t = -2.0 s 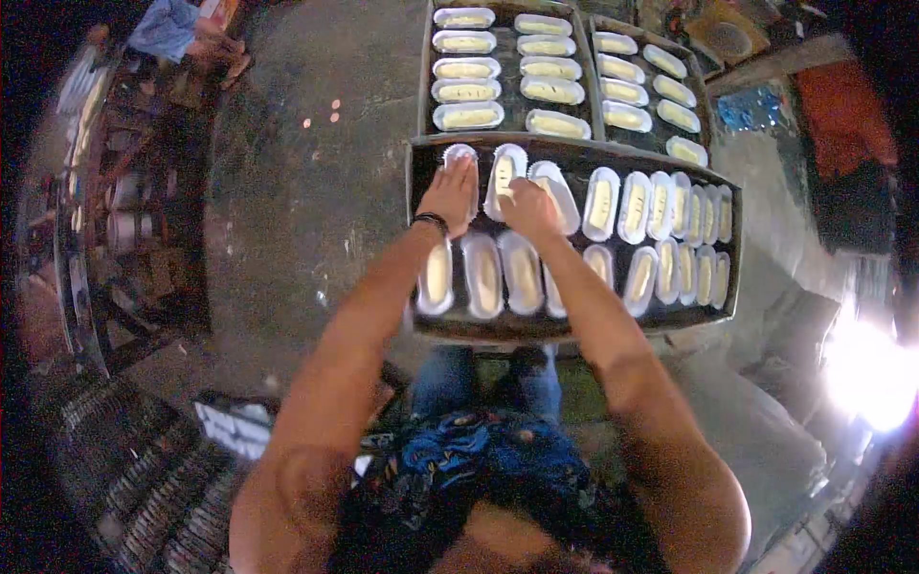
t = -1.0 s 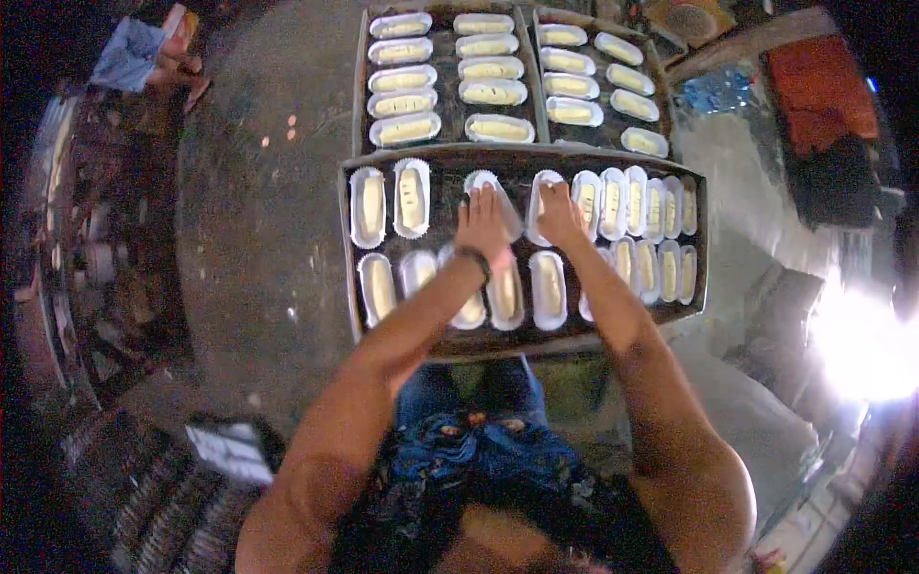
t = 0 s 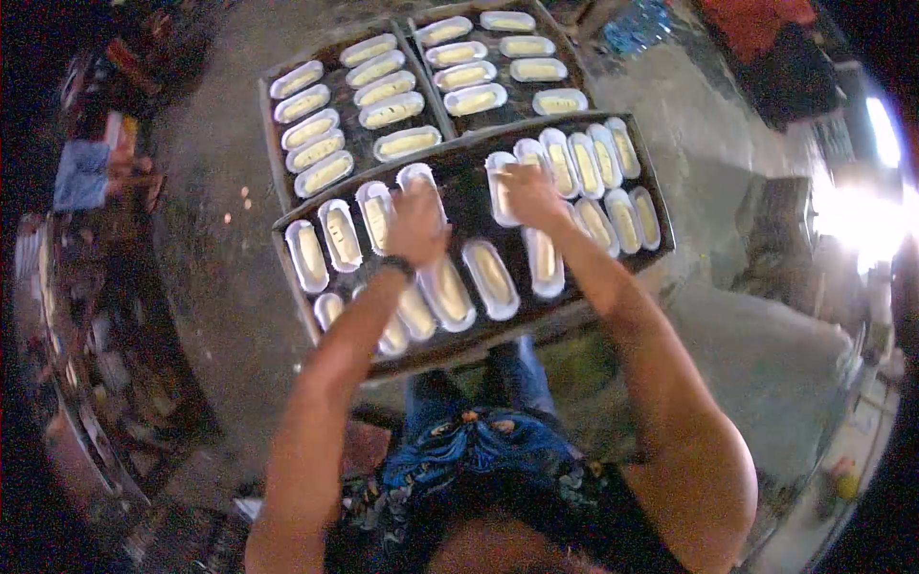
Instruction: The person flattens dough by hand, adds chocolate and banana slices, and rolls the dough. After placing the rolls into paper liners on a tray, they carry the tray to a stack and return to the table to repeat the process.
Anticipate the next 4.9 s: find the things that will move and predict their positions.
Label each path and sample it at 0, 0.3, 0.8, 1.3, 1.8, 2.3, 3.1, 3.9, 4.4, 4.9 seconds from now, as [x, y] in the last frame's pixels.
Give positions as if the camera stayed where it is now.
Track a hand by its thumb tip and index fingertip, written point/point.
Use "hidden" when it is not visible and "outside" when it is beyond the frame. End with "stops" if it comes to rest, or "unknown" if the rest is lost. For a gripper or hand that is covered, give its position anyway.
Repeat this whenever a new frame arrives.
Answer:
dough roll in paper liner: [504, 188] [498, 183] [459, 181] stops
dough roll in paper liner: [533, 169] [530, 169] [501, 170] stops
dough roll in paper liner: [560, 162] [560, 162] [560, 162] [551, 154] [533, 160] stops
dough roll in paper liner: [586, 165] [586, 165] [586, 165] [577, 153] [566, 155] stops
dough roll in paper liner: [571, 235] [571, 235] [571, 235] [571, 235] [571, 235] [571, 235] [566, 255] stops
left hand: [446, 228]/[431, 190] [510, 209]/[509, 174] [483, 200]/[475, 166] [562, 169]/[560, 143] [542, 182]/[539, 143] [540, 224]/[543, 194] [583, 283]/[577, 244] [624, 290]/[622, 267] [493, 330]/[469, 304] [427, 344]/[422, 321]
right hand: [509, 194]/[499, 176] [534, 200]/[524, 165] [514, 196]/[502, 162] [576, 172]/[568, 144] [603, 164]/[592, 133] [602, 190]/[601, 173] [623, 263]/[624, 255] [644, 247]/[650, 245] [491, 329]/[503, 314] [450, 343]/[454, 327]

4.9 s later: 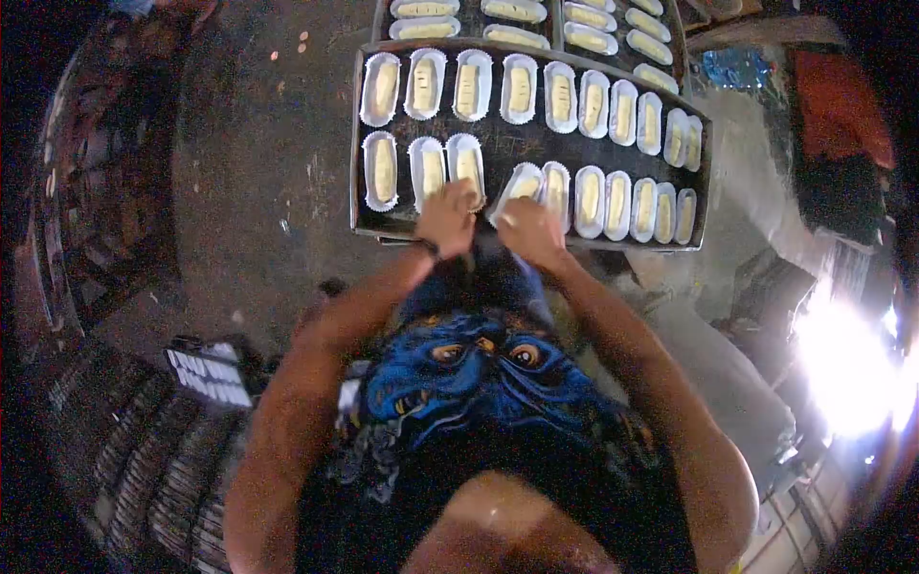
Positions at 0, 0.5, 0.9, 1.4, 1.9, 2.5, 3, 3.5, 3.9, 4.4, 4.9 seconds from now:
left hand: [469, 220]/[474, 196] [467, 206]/[470, 161] [469, 211]/[477, 175] [408, 230]/[400, 208] [298, 274]/[300, 250] [208, 276]/[207, 276] [179, 275]/[185, 282] [127, 203]/[130, 209] [60, 196]/[64, 199] unknown
right hand: [498, 225]/[505, 213] [522, 217]/[515, 204] [525, 219]/[520, 208] [406, 253]/[417, 223] [362, 232]/[370, 214] [365, 176]/[359, 161] [150, 26]/[159, 12] outside outside unknown

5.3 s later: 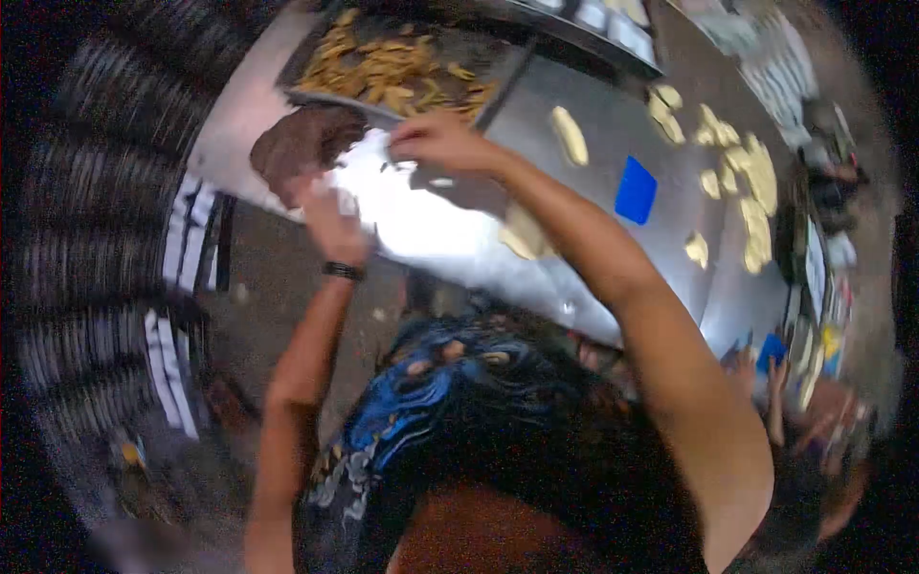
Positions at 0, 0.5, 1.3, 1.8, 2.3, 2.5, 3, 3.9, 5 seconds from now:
pale dough piece: [524, 232] [524, 232] [524, 232] [524, 231] [524, 231] [524, 231] [524, 231] [529, 249] [509, 263]
small piece of chocolate paste: [396, 145] [515, 204] [520, 197] [518, 198] [521, 199] [521, 199] [521, 199] hidden hidden
banana slice: hidden hidden hidden hidden [416, 108] [416, 109] [518, 193] hidden hidden
left hand: [353, 203]/[330, 178] [499, 295]/[517, 267] [471, 210]/[475, 183] [516, 197]/[512, 198] [352, 225]/[348, 207] [337, 223]/[338, 209] [474, 191]/[475, 180] [531, 259]/[520, 220] [525, 321]/[523, 283]
right hand: [403, 155]/[392, 155] [533, 197]/[517, 191] [556, 177]/[553, 159] [539, 204]/[526, 192] [416, 117]/[420, 105] [426, 109]/[422, 101] [536, 192]/[527, 187] [534, 243]/[525, 220] [532, 288]/[532, 269]

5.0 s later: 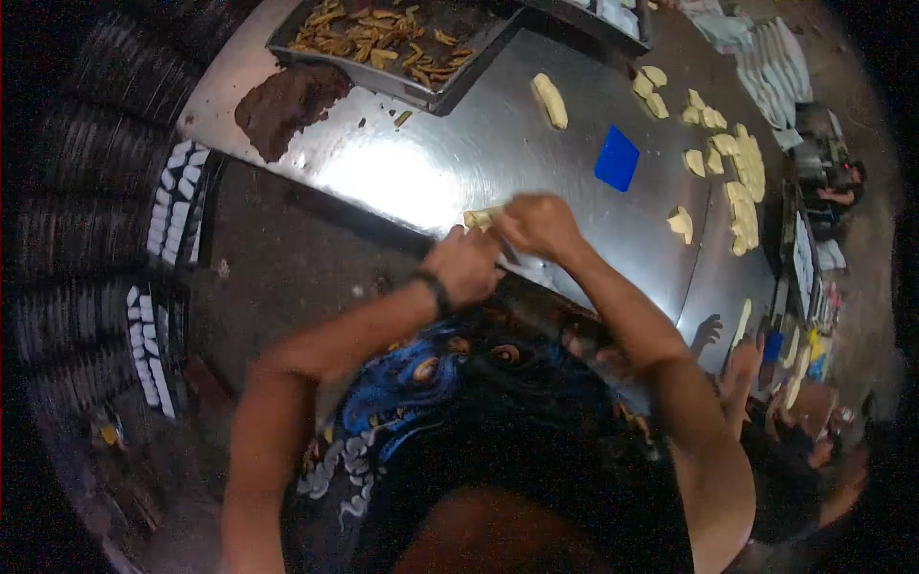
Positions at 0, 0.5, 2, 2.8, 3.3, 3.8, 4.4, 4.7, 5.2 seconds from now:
pale dough piece: [484, 218] [485, 192] [560, 103] stops
pale dough piece: hidden hidden [642, 135] outside [531, 175] [531, 193] [536, 181] stops
small piece of chocolate paste: hidden hidden hidden hidden hidden hidden [323, 116] [447, 111] [532, 151]
left hand: [500, 280]/[500, 241] [344, 265]/[348, 250] [511, 155]/[497, 144] [385, 154]/[416, 178] [494, 170]/[490, 152] [543, 189]/[530, 156] [288, 287]/[292, 281] [420, 229]/[426, 210] [516, 269]/[519, 256]
right hand: [507, 239]/[508, 221] [472, 174]/[486, 138] [645, 138]/[650, 125] [506, 70]/[511, 68] [501, 278]/[523, 233] [415, 122]/[416, 125] [323, 127]/[328, 124] [452, 107]/[439, 102] [535, 109]/[531, 90]

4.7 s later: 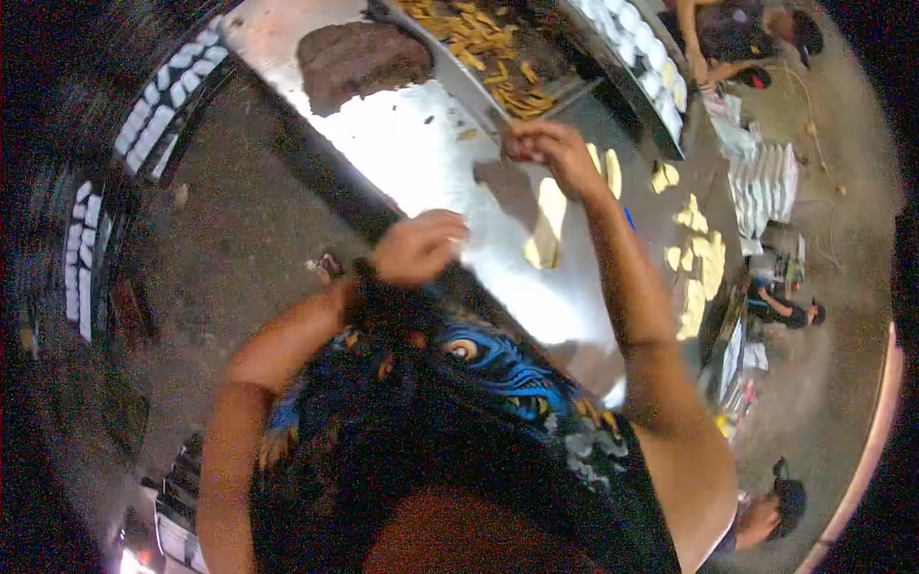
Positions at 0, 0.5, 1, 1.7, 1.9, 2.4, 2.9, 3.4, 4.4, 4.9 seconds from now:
small piece of chocolate paste: [511, 145] [555, 204] stops
banana slice: hidden hidden hidden hidden hidden hidden [549, 69] [533, 79] [604, 128] [554, 199]
left hand: [452, 250]/[462, 233] [512, 308]/[515, 295] [380, 153]/[368, 131] [367, 96]/[361, 55] [366, 87]/[363, 52] [368, 84]/[363, 52] [367, 96]/[362, 65] [366, 110]/[367, 79] [392, 103]/[388, 81] [547, 200]/[546, 174]
right hand: [523, 146]/[508, 133] [583, 175]/[583, 154] [583, 107]/[589, 96] [519, 55]/[516, 45] [539, 50]/[541, 46] [551, 66]/[535, 41] [553, 72]/[558, 67] [535, 83]/[547, 79] [618, 126]/[617, 122] [567, 210]/[566, 203]

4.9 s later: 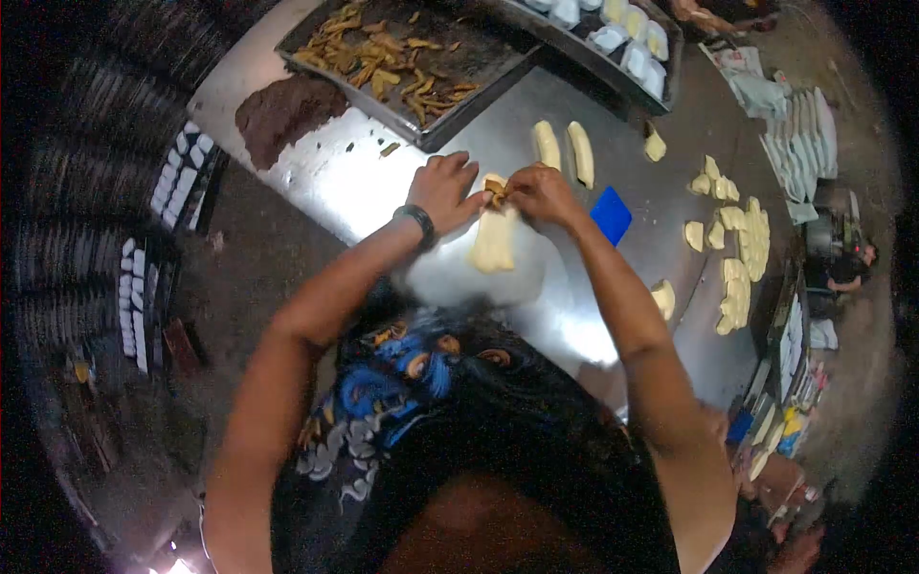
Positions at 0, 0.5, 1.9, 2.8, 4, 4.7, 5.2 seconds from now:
pale dough piece: [494, 230] [491, 237] [489, 263] [486, 244] [552, 155] stops
pale dough piece: [655, 143] [655, 143] [655, 143] [655, 143] [657, 145] [427, 251] [596, 318]
left hand: [479, 194]/[474, 166] [476, 226]/[486, 212] [445, 314]/[470, 281] [338, 285]/[344, 274] [456, 222]/[454, 206] [408, 186]/[421, 227] [346, 198]/[361, 192]
right hand: [514, 199]/[510, 192] [508, 227]/[499, 208] [501, 305]/[495, 274] [478, 216]/[502, 185] [657, 139]/[661, 143] [456, 203]/[441, 216] [420, 234]/[459, 184]

